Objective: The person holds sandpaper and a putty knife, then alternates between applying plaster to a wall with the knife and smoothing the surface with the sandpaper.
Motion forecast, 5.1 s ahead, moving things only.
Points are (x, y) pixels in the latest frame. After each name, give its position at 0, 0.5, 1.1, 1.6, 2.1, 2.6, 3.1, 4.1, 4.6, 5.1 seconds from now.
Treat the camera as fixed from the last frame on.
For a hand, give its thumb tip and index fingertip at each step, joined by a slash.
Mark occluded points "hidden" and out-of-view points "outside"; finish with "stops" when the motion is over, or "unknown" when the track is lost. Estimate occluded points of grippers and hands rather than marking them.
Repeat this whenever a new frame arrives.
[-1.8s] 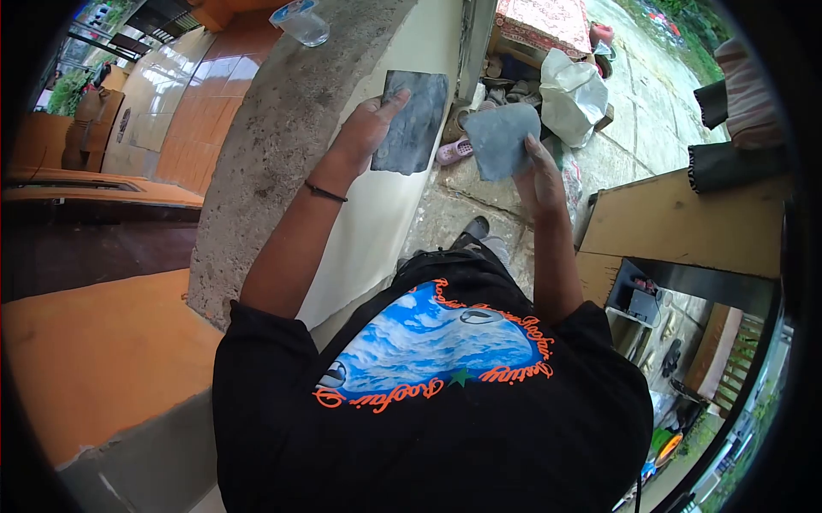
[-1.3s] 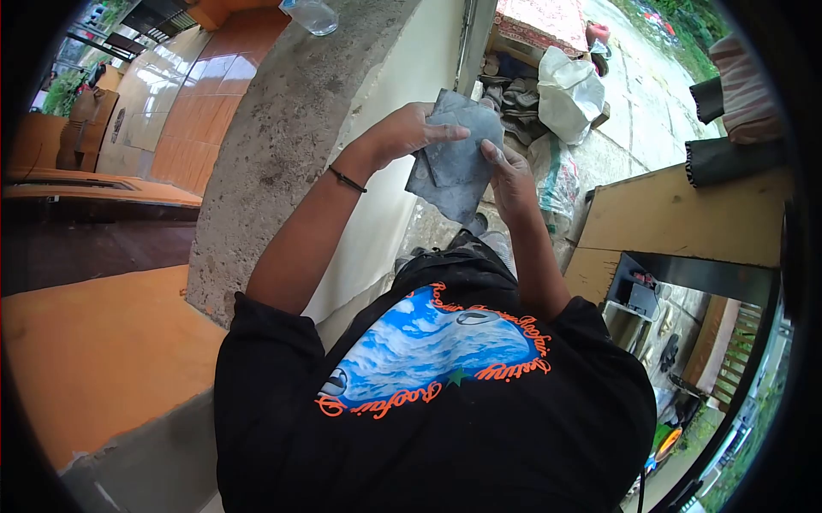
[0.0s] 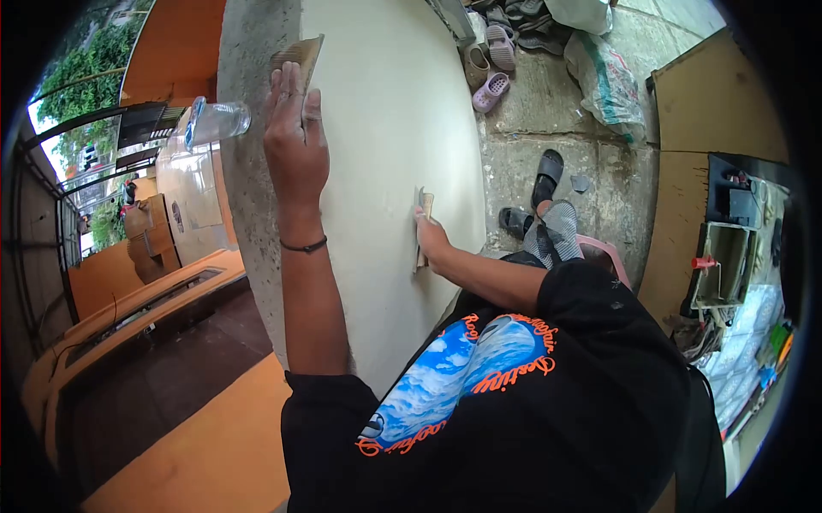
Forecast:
dark gray rectangular sandpaper sheet: (423, 228) (418, 174) (418, 114) (403, 85) (404, 60) (403, 29) (378, 9) (452, 231) (468, 190) (522, 34)
light gray rounded sandpaper piece with tan backing: (297, 71) (308, 70) (307, 64) (298, 66) (289, 102) (295, 91) (296, 99) (297, 67) (296, 95) (295, 130)
left hand: (320, 94)/(299, 69) (331, 95)/(309, 67) (326, 95)/(307, 66) (324, 98)/(294, 75) (312, 107)/(281, 94) (316, 98)/(286, 79) (317, 110)/(288, 84) (319, 87)/(295, 57) unknown
right hand: (418, 205)/(410, 219) (412, 164)/(411, 184) (414, 115)/(411, 132) (398, 87)/(401, 88) (397, 60)/(400, 66) (395, 29)/(397, 38) (373, 11)/(378, 8) (446, 204)/(438, 211) unknown

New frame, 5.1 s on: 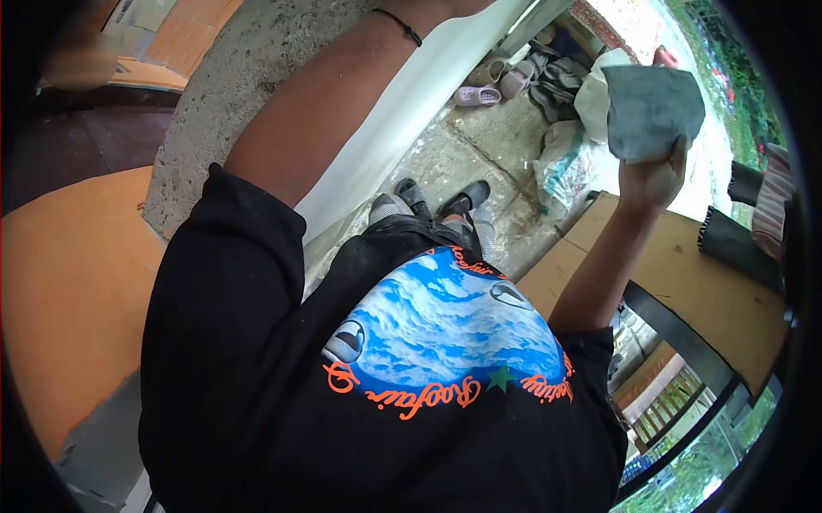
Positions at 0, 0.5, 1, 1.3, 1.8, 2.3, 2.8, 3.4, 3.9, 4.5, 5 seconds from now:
dark gray rectangular sandpaper sheet: (652, 113) (507, 178) (519, 115) (510, 134) (534, 117) outside (446, 40) (447, 30) (445, 32) (459, 40) (453, 36)
light gray rounded sandpaper piece with tan backing: outside outside (513, 32) (538, 51) (540, 36) (496, 99) (368, 147) (340, 189) (385, 161) (385, 148) (369, 151)
left hand: outside (480, 3)/outside (509, 44)/(507, 50) (519, 94)/(507, 77) (497, 118)/(501, 75) (468, 3)/outside outside outside outside stops
right hand: (686, 150)/(671, 118) (543, 177)/(525, 158) (558, 120)/(549, 98) (554, 136)/(539, 106) (578, 119)/(563, 89) (525, 109)/(516, 96) (381, 143)/(376, 140) (346, 177)/(349, 182) (387, 144)/(382, 145) (384, 145)/(380, 140) (362, 169)/(374, 149)

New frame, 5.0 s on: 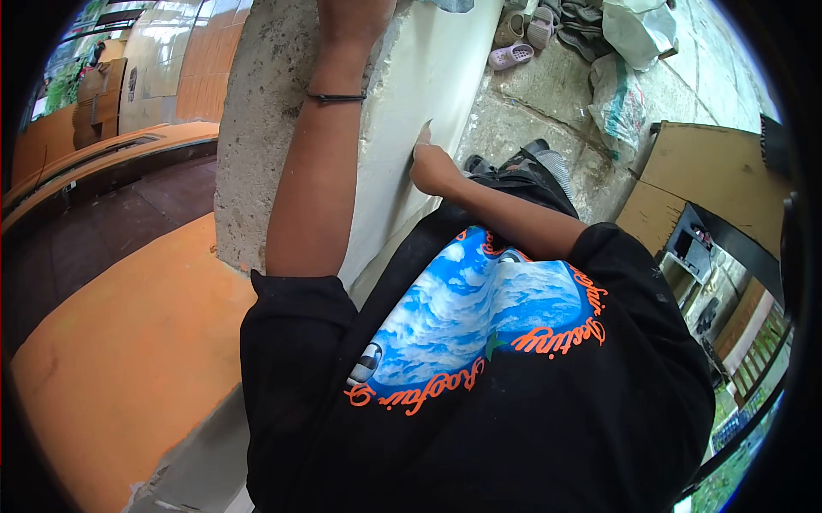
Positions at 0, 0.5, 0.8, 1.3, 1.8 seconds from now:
light gray rounded sandpaper piece with tan backing: (423, 142) (420, 141) (415, 148) (410, 165) (413, 166)
right hand: (422, 162)/(428, 139) (421, 163)/(436, 125) (416, 172)/(425, 151) (411, 187)/(424, 147) (410, 186)/(415, 171)

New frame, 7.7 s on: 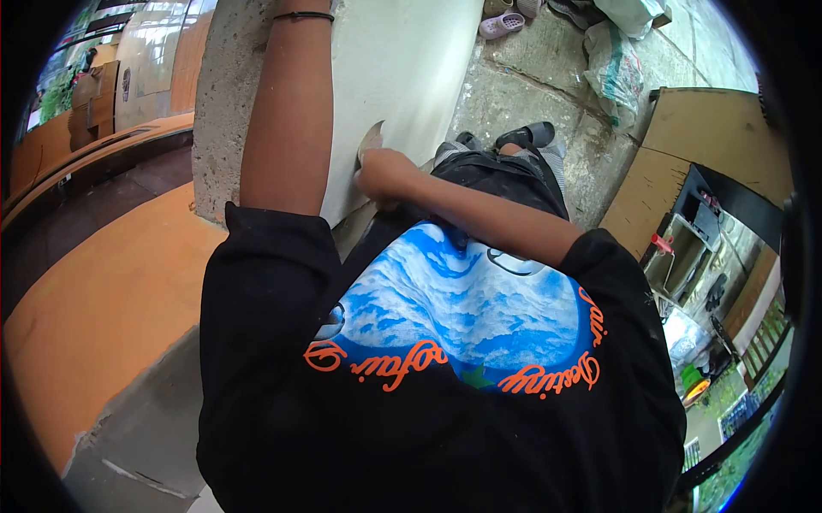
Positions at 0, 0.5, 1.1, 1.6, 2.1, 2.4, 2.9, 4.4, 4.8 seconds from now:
light gray rounded sandpaper piece with tan backing: hidden hidden (377, 119) (381, 91) (360, 105) (358, 90) (367, 101) (360, 78) (364, 96)

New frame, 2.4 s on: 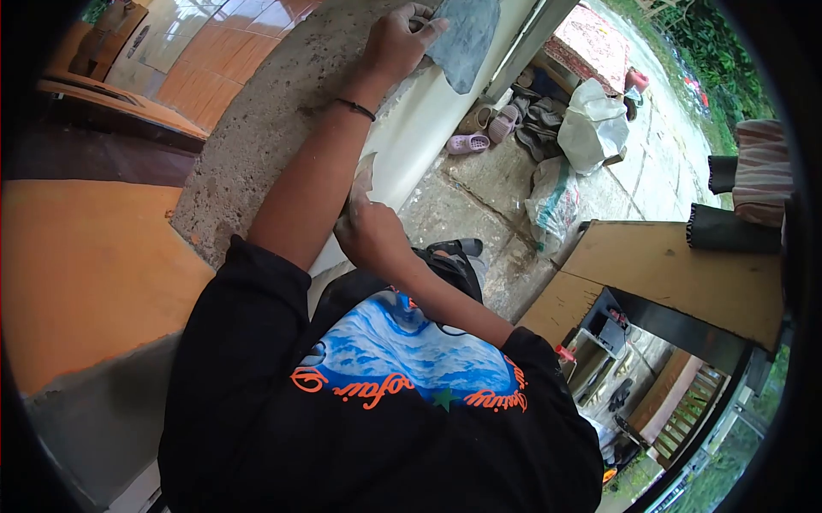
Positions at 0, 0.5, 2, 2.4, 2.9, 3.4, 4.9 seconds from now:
dark gray rectangular sandpaper sheet: (465, 37) (464, 42) (461, 58) (458, 63) (454, 76) (458, 56) (493, 117)
light gray rounded sandpaper piece with tan backing: (361, 183) (362, 194) (368, 175) (362, 189) (372, 169) (523, 302) (485, 160)
left hand: (443, 23)/(430, 20) (444, 24)/(431, 21) (446, 29)/(433, 25) (446, 27)/(436, 25) (446, 29)/(436, 30) (440, 22)/(433, 21) (427, 158)/(457, 153)
right hand: (347, 221)/(376, 174) (345, 226)/(375, 180) (354, 213)/(383, 167) (357, 222)/(380, 177) (366, 204)/(387, 169) (514, 306)/(511, 307) (511, 166)/(516, 166)

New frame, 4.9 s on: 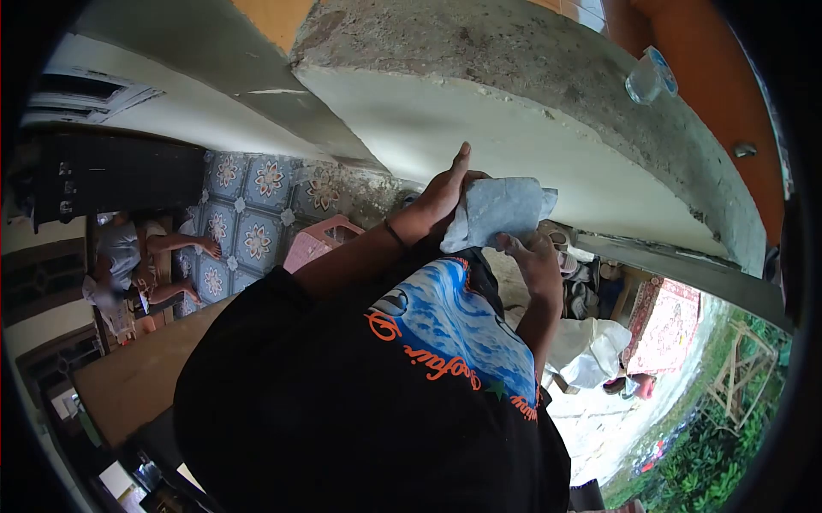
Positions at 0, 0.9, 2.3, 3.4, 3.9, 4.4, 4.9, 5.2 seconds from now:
dark gray rectangular sandpaper sheet: (539, 205) (467, 189) (415, 152) (458, 153) (577, 164) (671, 238) (674, 242) (657, 237)
light gray rounded sandpaper piece with tan backing: (495, 212) (393, 175) (510, 38) (528, 46) (603, 107) (608, 121) (609, 120) hidden
left hand: (471, 153)/(490, 185) (397, 154)/(405, 157) (523, 65)/(536, 53) (519, 68)/(536, 60) (578, 127)/(604, 130) (586, 151)/(621, 128) (589, 151)/(619, 123) unknown
right hand: (499, 239)/(503, 248) (438, 211)/(444, 175) (402, 142)/(405, 147) (446, 148)/(465, 143) (559, 147)/(578, 163) (680, 236)/(669, 221) (676, 235)/(667, 215) (662, 232)/(654, 213)

